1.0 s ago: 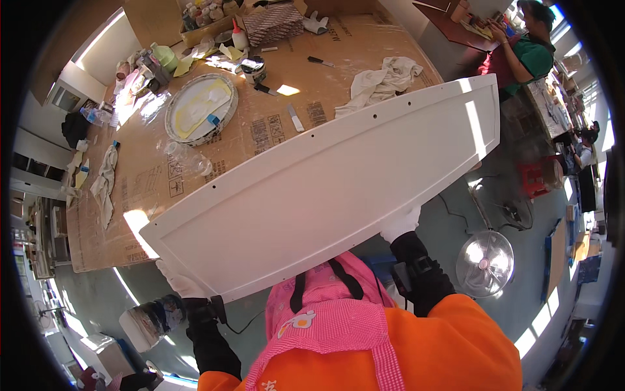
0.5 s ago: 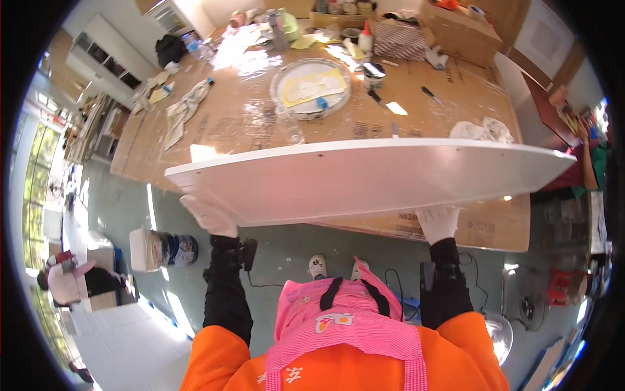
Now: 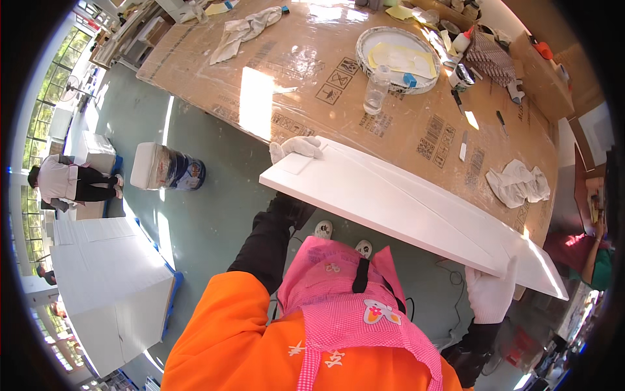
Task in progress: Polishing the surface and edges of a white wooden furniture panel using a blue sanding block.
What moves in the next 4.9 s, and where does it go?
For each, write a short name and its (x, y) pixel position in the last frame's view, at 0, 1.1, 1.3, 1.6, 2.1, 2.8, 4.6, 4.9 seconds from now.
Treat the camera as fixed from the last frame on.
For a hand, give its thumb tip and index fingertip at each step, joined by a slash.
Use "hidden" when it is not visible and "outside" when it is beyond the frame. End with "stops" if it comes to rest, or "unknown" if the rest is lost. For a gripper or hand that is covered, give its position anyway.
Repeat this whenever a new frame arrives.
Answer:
white wooden furniture panel: (425, 210) (420, 230) (418, 227) (408, 226) (399, 221) (406, 203) (366, 187) (367, 184)
small metal scraper blade: (463, 148) (463, 148) (463, 148) (463, 148) (463, 148) (463, 148) (342, 140) (347, 141)
left hand: (266, 145)/(307, 154) (290, 193)/(292, 201) (276, 193)/(289, 205) (274, 199)/(297, 209) (270, 182)/(307, 185) (327, 210)/(363, 212) (377, 201)/(394, 210) (375, 198)/(391, 207)
right hand: (516, 260)/(497, 242) (438, 272)/(422, 266) (438, 271)/(421, 265) (441, 269)/(426, 265) (464, 274)/(452, 273) (480, 269)/(469, 268) (343, 138)/(348, 138) (347, 139)/(349, 138)

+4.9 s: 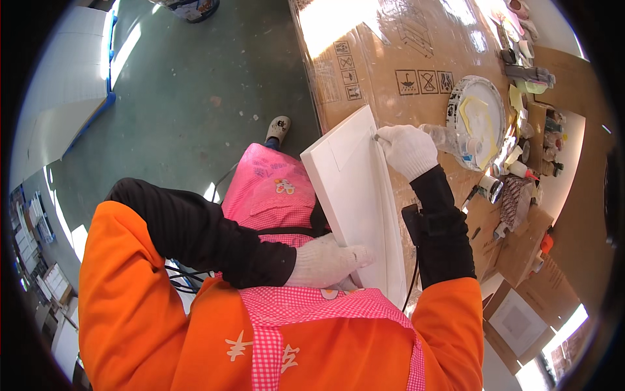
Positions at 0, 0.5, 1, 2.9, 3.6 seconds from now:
left hand: (369, 252)/(366, 254) (374, 255)/(366, 256) (372, 254)/(364, 256) (369, 256)/(365, 262) (345, 242)/(347, 246)

